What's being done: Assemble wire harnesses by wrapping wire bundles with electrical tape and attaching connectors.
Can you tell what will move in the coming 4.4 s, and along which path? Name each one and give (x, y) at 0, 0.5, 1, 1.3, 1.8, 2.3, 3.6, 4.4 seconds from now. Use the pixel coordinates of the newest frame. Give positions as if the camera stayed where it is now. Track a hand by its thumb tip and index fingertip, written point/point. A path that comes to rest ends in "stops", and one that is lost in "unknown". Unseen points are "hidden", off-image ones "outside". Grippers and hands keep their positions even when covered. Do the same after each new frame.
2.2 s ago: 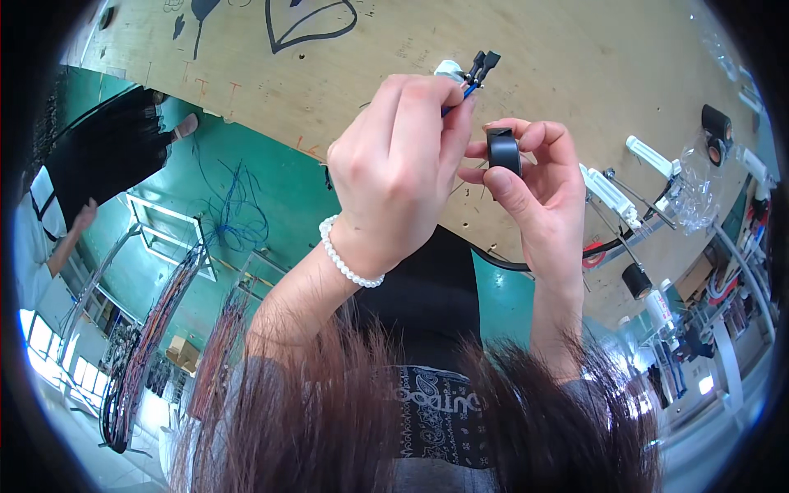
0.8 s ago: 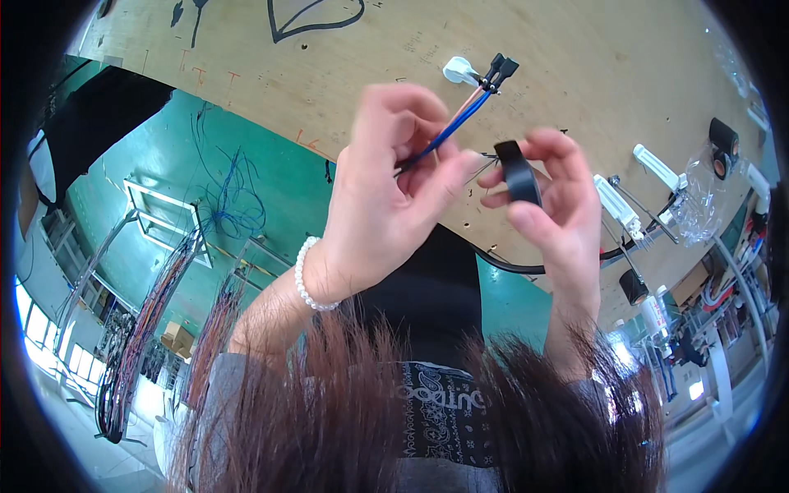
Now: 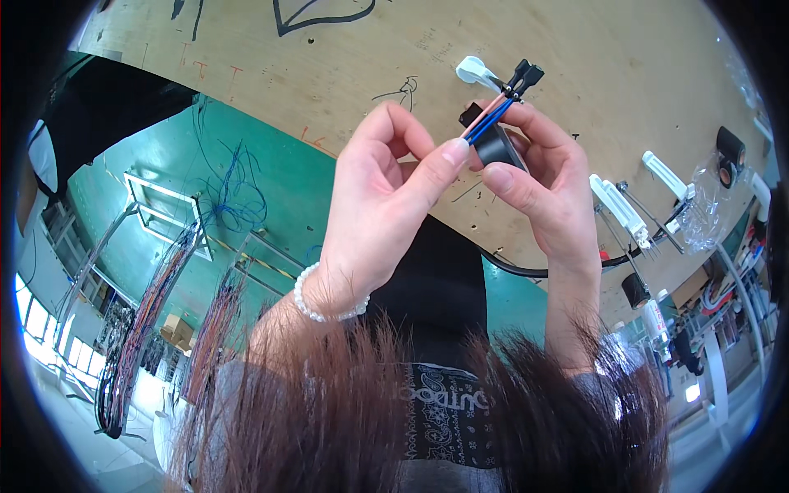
black electrical tape roll: (498, 152) (491, 155) (435, 110) (429, 108) (440, 103) (446, 119) (400, 188) (454, 208)
multicolored wire harness with black connectors: (476, 132) (468, 131) (484, 131) (477, 133) (489, 126) (498, 105) (463, 136) (432, 189)
left hand: (460, 144)/(437, 139) (463, 151)/(453, 129) (466, 157)/(470, 153) (461, 153)/(468, 156) (470, 154)/(479, 172) (440, 179)/(445, 174) (411, 217)/(416, 206) (400, 228)/(406, 220)
right hand: (482, 174)/(483, 109) (483, 187)/(478, 117) (486, 159)/(498, 99) (492, 155)/(518, 104) (518, 125)/(452, 78) (448, 174)/(474, 139) (405, 217)/(436, 196) (459, 225)/(449, 186)

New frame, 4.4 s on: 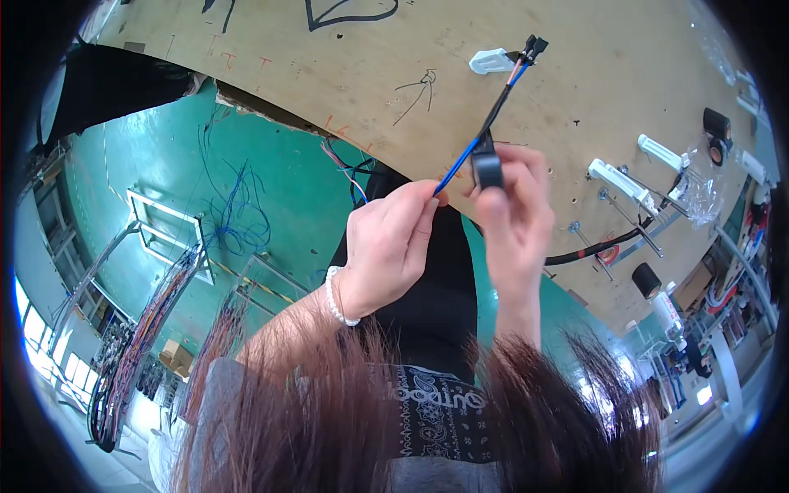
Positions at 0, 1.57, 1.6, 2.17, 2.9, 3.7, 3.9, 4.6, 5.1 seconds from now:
black electrical tape roll: (486, 169) (438, 150) (452, 158) (419, 159) (431, 218) (431, 262) (425, 189) (410, 207) (391, 240)
multicolored wire harness with black connectors: (459, 164) (444, 208) (443, 207) (433, 221) (430, 223) (419, 260) (420, 256) (414, 272) (413, 286)
left hand: (429, 203)/(435, 195) (419, 246)/(432, 226) (418, 245)/(431, 225) (421, 251)/(431, 232) (408, 245)/(417, 231) (388, 294)/(387, 290) (392, 292)/(396, 290) (391, 305)/(395, 301) (393, 307)/(396, 303)
right hand: (494, 179)/(477, 154) (472, 148)/(455, 126) (481, 156)/(457, 131) (436, 150)/(446, 129) (455, 223)/(436, 197) (432, 270)/(433, 237) (442, 190)/(451, 181) (434, 204)/(448, 191) (402, 249)/(424, 232)

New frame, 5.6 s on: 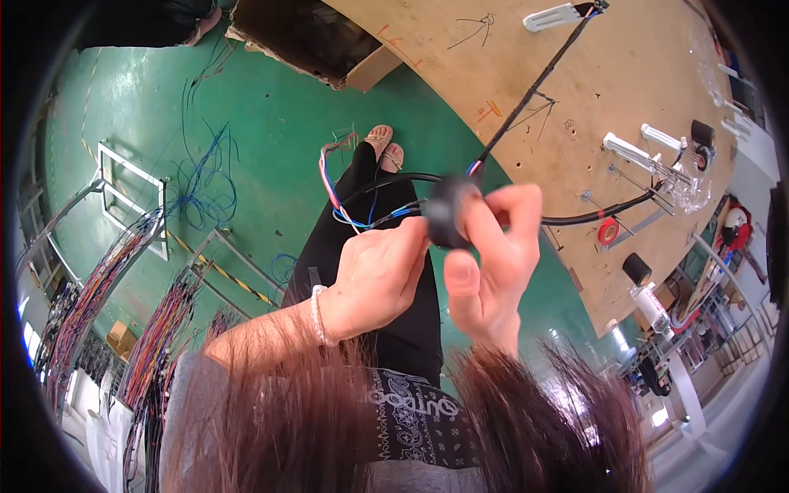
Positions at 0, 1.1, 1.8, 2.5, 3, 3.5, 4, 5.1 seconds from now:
black electrical tape roll: (451, 212) (472, 225) (454, 263) (403, 204) (403, 276) (395, 217) (380, 232) (369, 255)
multicolored wire harness with black connectors: (473, 171) (451, 222) (429, 244) (395, 270) (387, 254) (393, 261) (386, 270) (377, 291)
left hand: (423, 245)/(425, 231) (421, 250)/(425, 247) (394, 287)/(394, 287) (380, 290)/(376, 287) (372, 287)/(368, 282) (371, 283)/(373, 285) (372, 288)/(370, 286) (376, 305)/(370, 295)
right hand: (449, 223)/(463, 193) (461, 223)/(462, 217) (421, 259)/(441, 252) (390, 234)/(434, 219) (393, 287)/(402, 259) (407, 223)/(400, 191) (390, 234)/(399, 211) (379, 259)/(406, 237)

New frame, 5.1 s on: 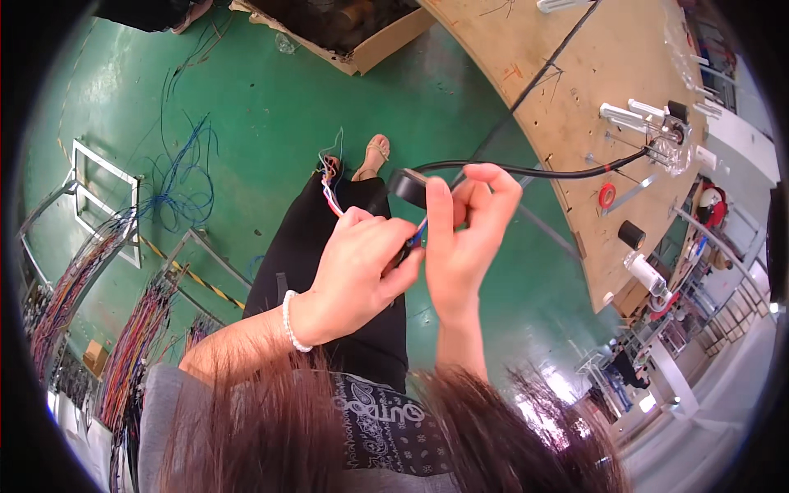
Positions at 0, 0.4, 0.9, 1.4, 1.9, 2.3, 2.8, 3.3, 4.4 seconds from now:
black electrical tape roll: (413, 189) (434, 258) (415, 234) (406, 212) (386, 204) (386, 191) (367, 198) (371, 183) hidden
multicolored wire harness with black connectors: (417, 237) (424, 228) (402, 230) (400, 235) (405, 242) (401, 244) (405, 213) (391, 213) (440, 215)
left hand: (414, 255)/(409, 241) (407, 264)/(403, 245) (395, 260)/(396, 237) (398, 264)/(397, 242) (397, 256)/(406, 251) (387, 238)/(394, 247) (360, 200)/(408, 238) (390, 235)/(370, 208) (423, 235)/(434, 222)
right hand: (426, 190)/(454, 166) (406, 265)/(417, 239) (406, 252)/(413, 254) (436, 232)/(392, 224) (426, 244)/(448, 220) (369, 272)/(410, 224) (472, 155)/(435, 164) (462, 163)/(419, 164) (467, 273)/(486, 251)

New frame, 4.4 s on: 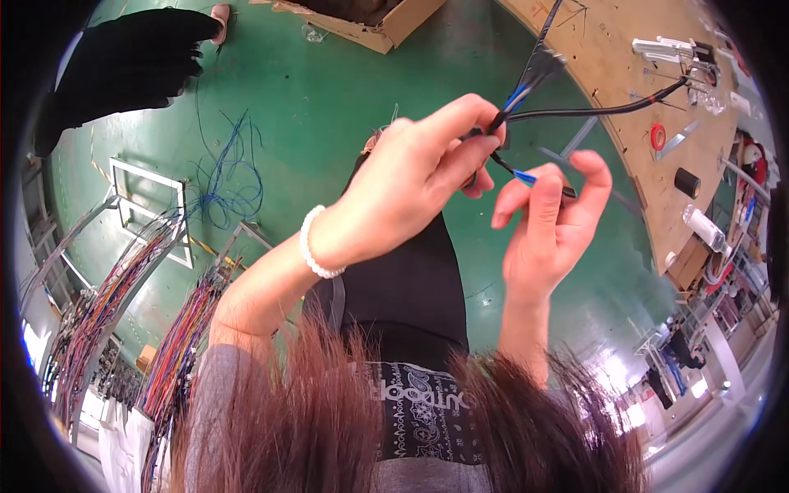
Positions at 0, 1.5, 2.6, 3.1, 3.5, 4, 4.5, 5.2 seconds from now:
black electrical tape roll: hidden (477, 134) (473, 128) (477, 125) (455, 116) (465, 125) (468, 129) (467, 165)
multicolored wire harness with black connectors: (497, 123) (508, 164) (479, 156) (461, 133) (458, 129) (474, 136) (456, 132) (488, 130)
left hand: (482, 147)/(491, 137) (491, 185)/(488, 167) (450, 156)/(466, 155) (441, 138)/(453, 143) (444, 136)/(471, 154) (455, 141)/(464, 174) (438, 127)/(440, 167) (473, 177)/(465, 168)
right hand: (537, 178)/(551, 159) (495, 292)/(494, 286) (532, 163)/(514, 141) (495, 61)/(491, 74) (477, 61)/(483, 79) (508, 101)/(508, 98) (444, 181)/(467, 140) (446, 182)/(479, 155)

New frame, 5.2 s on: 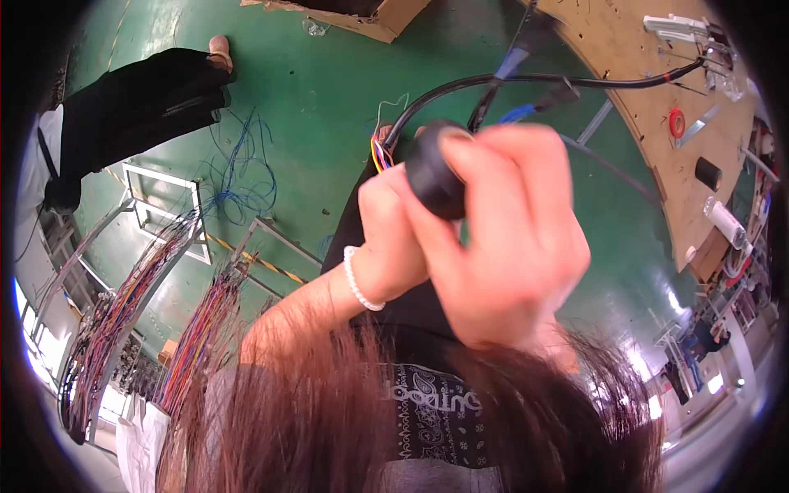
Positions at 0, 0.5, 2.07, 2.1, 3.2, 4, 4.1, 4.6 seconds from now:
black electrical tape roll: (441, 169) (425, 133) (447, 140) (444, 144) (418, 141) (423, 124) (422, 124) (464, 190)
multicolored wire harness with black connectors: (475, 124) (474, 140) (489, 149) (484, 150) (457, 143) (453, 140) (452, 149) (452, 153)
left hand: (460, 177)/(452, 168) (469, 169)/(467, 167) (475, 211)/(477, 192) (476, 215)/(477, 196) (447, 163)/(450, 201) (432, 178)/(441, 207) (427, 179)/(435, 212) (438, 189)/(432, 202)
right hand: (423, 188)/(451, 159) (527, 88)/(514, 68) (429, 225)/(464, 186) (419, 222)/(456, 185) (475, 86)/(463, 85) (490, 63)/(467, 69) (504, 85)/(484, 66) (462, 199)/(464, 192)

